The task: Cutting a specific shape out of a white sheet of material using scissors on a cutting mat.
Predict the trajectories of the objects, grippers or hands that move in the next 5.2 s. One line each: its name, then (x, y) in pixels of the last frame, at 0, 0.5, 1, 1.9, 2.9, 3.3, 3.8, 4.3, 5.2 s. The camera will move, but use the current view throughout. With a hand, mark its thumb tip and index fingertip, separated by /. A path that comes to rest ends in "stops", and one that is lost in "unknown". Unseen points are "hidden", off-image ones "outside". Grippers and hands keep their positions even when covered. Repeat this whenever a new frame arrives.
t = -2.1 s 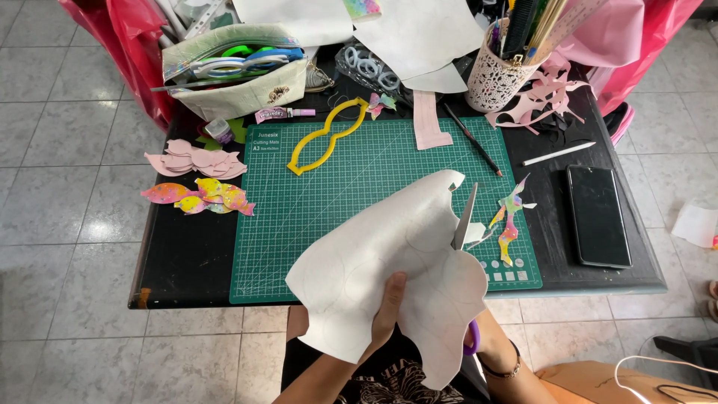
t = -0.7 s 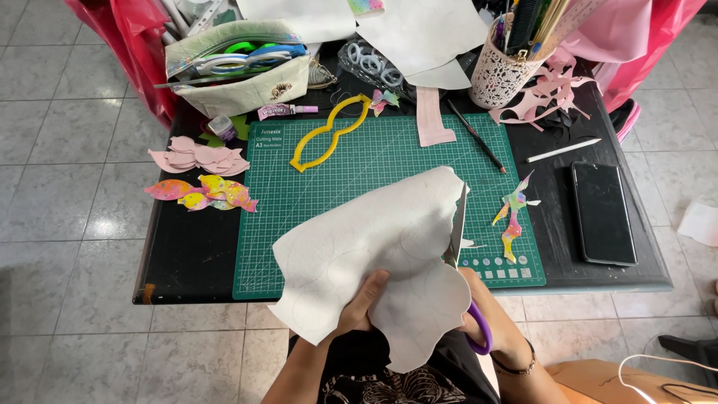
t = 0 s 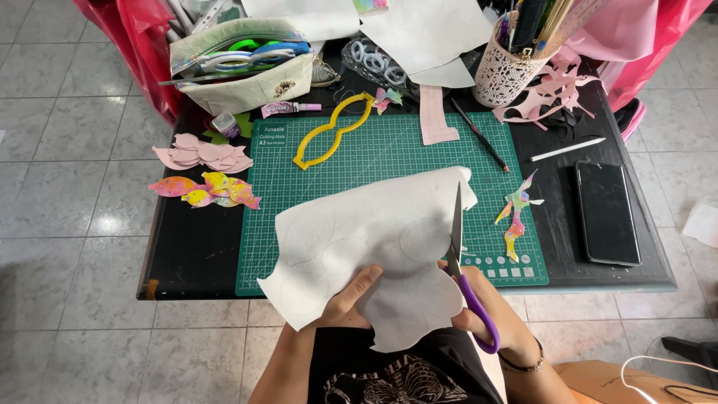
purple-handled scissors: (453, 264) (456, 266) (456, 267) (459, 267) (461, 270) (463, 269) (463, 269) (464, 268) (448, 281)
white sheet of material: (374, 251) (376, 246) (372, 238) (367, 234) (363, 231) (366, 230) (365, 229) (363, 227) (388, 243)
left hand: (378, 268)/(367, 237) (369, 265)/(357, 228) (365, 257)/(357, 227) (367, 258)/(360, 254) (364, 255)/(361, 229) (367, 257)/(372, 233) (365, 255)/(371, 221) (363, 252)/(371, 212) (377, 263)/(368, 234)
right hand: (452, 313)/(464, 305) (451, 308)/(439, 287) (444, 316)/(457, 310) (448, 314)/(468, 306) (463, 320)/(477, 309) (467, 319)/(478, 307) (472, 318)/(493, 301) (476, 310)/(495, 302) (443, 318)/(436, 313)

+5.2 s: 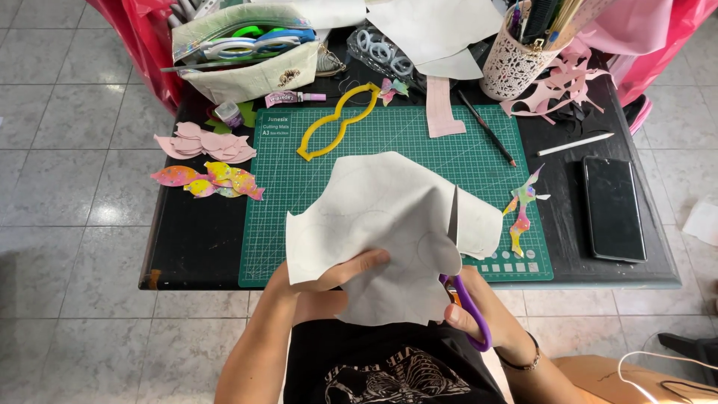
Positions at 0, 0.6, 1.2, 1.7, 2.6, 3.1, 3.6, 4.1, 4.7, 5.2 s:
purple-handled scissors: (453, 273) (455, 272) (457, 255) (463, 249) (444, 235) (415, 242) (432, 246) (421, 251) (419, 255) (420, 259)
white sheet of material: (392, 235) (395, 229) (378, 219) (376, 202) (391, 159) (424, 175) (434, 184) (431, 213) (431, 219) (437, 224)
left hand: (381, 254)/(372, 225) (380, 254)/(368, 230) (371, 245)/(375, 213) (368, 229)/(382, 213) (390, 221)/(397, 183) (401, 215)/(404, 215) (413, 196)/(413, 208) (408, 211)/(394, 227) (397, 220)/(386, 234) (397, 227)/(379, 242)
right hand: (449, 309)/(440, 305) (443, 300)/(418, 259) (459, 306)/(472, 301) (474, 302)/(489, 281) (437, 272)/(436, 280) (393, 272)/(400, 280) (434, 284)/(424, 291) (413, 288)/(416, 297) (419, 299)/(420, 291) (423, 306)/(422, 298)

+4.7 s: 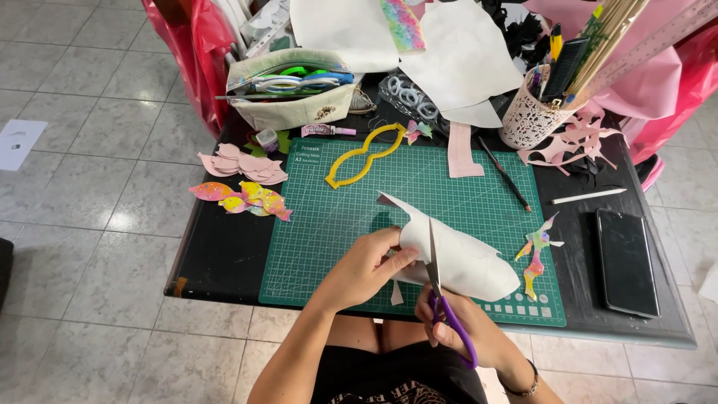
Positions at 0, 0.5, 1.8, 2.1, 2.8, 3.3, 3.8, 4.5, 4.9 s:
purple-handled scissors: (435, 286) (436, 290) (437, 294) (442, 293) (446, 297) stops
white sheet of material: (449, 252) (454, 258) (457, 263) (453, 250) (449, 227) (451, 228) (448, 231) (445, 242) (449, 250)
left hand: (417, 251)/(405, 263) (416, 257)/(397, 270) (421, 263)/(418, 266) (423, 252)/(412, 270) (419, 277)/(405, 299) (418, 277)/(412, 297) (415, 277)/(421, 286) (420, 280)/(398, 250) (418, 278)/(402, 245)
right hand: (434, 328)/(433, 322) (438, 335)/(435, 328) (430, 335)/(445, 335) (440, 334)/(435, 338) (449, 339)/(430, 334) (450, 340)/(435, 340) (448, 343)/(443, 346) (450, 339)/(438, 339) (444, 343)/(442, 347)

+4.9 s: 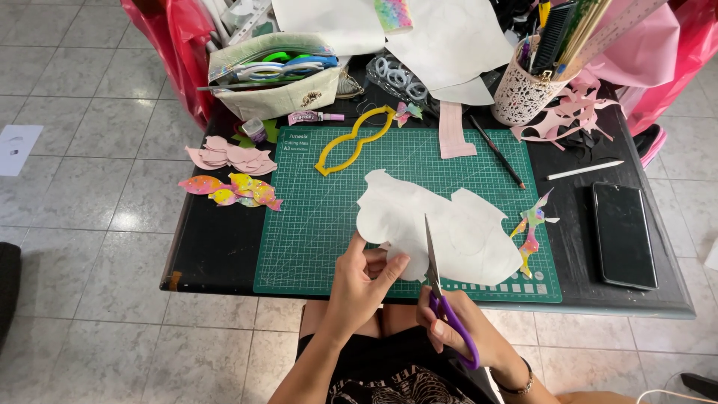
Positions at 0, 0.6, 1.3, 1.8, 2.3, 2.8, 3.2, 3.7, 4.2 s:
purple-handled scissors: (433, 283) (430, 281) (432, 280) (435, 282) (437, 282) (440, 286) (437, 283) (437, 281) (439, 258)
white sheet of material: (438, 232) (434, 237) (441, 235) (446, 236) (453, 240) (459, 245) (455, 244) (463, 248) (468, 228)
left hand: (407, 261)/(391, 230) (409, 260)/(391, 221) (411, 265)/(393, 214) (412, 262)/(397, 208) (416, 267)/(407, 212) (416, 268)/(412, 221) (416, 257)/(413, 209) (419, 263)/(419, 211) (422, 230)/(411, 180)
right hand: (432, 325)/(434, 329) (433, 322)/(429, 324) (437, 327)/(436, 324) (436, 329)/(443, 328) (440, 329)/(443, 327) (439, 334)/(448, 332) (442, 332)/(446, 326) (440, 330)/(446, 324) (441, 303)/(434, 299)

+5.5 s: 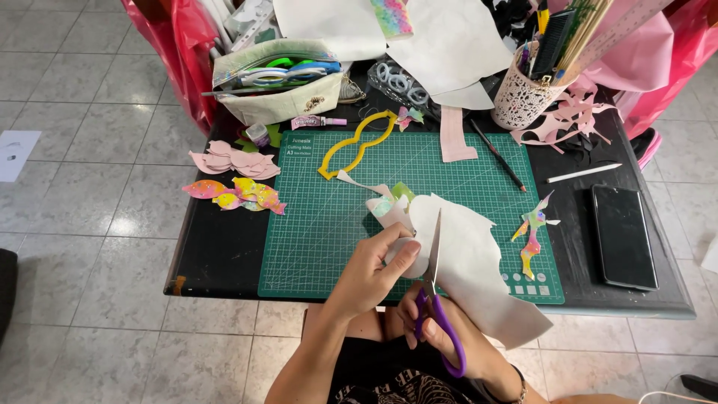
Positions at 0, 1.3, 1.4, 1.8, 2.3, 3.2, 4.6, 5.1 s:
purple-handled scissors: (430, 284) (424, 284) (420, 286) (426, 284) (427, 277) (432, 275) (437, 268) (441, 266)
white sheet of material: (467, 260) (458, 260) (453, 256) (445, 258) (446, 247) (436, 244) (428, 236) (427, 237)
left hand: (418, 246)/(414, 260) (402, 234)/(393, 253) (395, 226)/(390, 247) (406, 237)/(401, 249) (407, 236)/(404, 254) (409, 240)/(401, 261) (410, 246)/(412, 251) (412, 250)/(414, 253)
right hand: (426, 325)/(414, 323) (420, 325)/(416, 325) (417, 324)/(407, 329) (427, 322)/(416, 331) (424, 316)/(421, 323) (430, 321)/(442, 325) (445, 316)/(453, 313) (450, 315)/(457, 307)

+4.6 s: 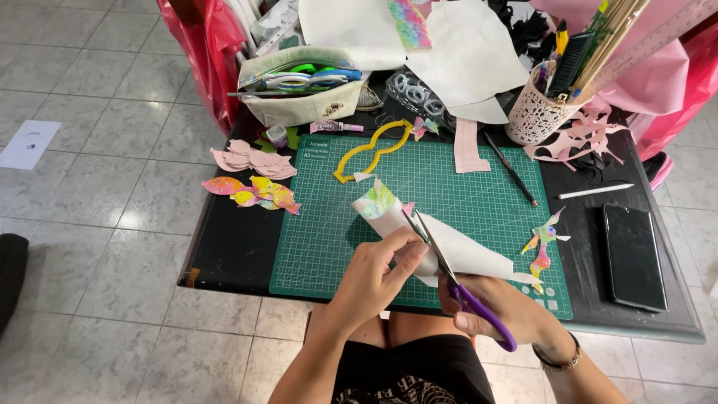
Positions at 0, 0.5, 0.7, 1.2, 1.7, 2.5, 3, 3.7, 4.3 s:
purple-handled scissors: (448, 274) (451, 272) (452, 269) (439, 267) (438, 267) (440, 259) (427, 267) (418, 279) (416, 282)
left hand: (423, 251)/(424, 256) (425, 254)/(426, 258) (424, 250)/(418, 254) (412, 231)/(410, 243) (418, 229)/(410, 247) (414, 226)/(411, 242) (402, 222)/(408, 238) (403, 237)/(400, 238) (401, 248)/(414, 232)
right hand: (454, 320)/(461, 319) (459, 321)/(465, 314) (464, 317)/(465, 312) (448, 314)/(449, 316) (444, 315)/(441, 310) (443, 303)/(450, 302) (425, 298)/(416, 309) (407, 312)/(409, 316) (406, 316)/(401, 322)

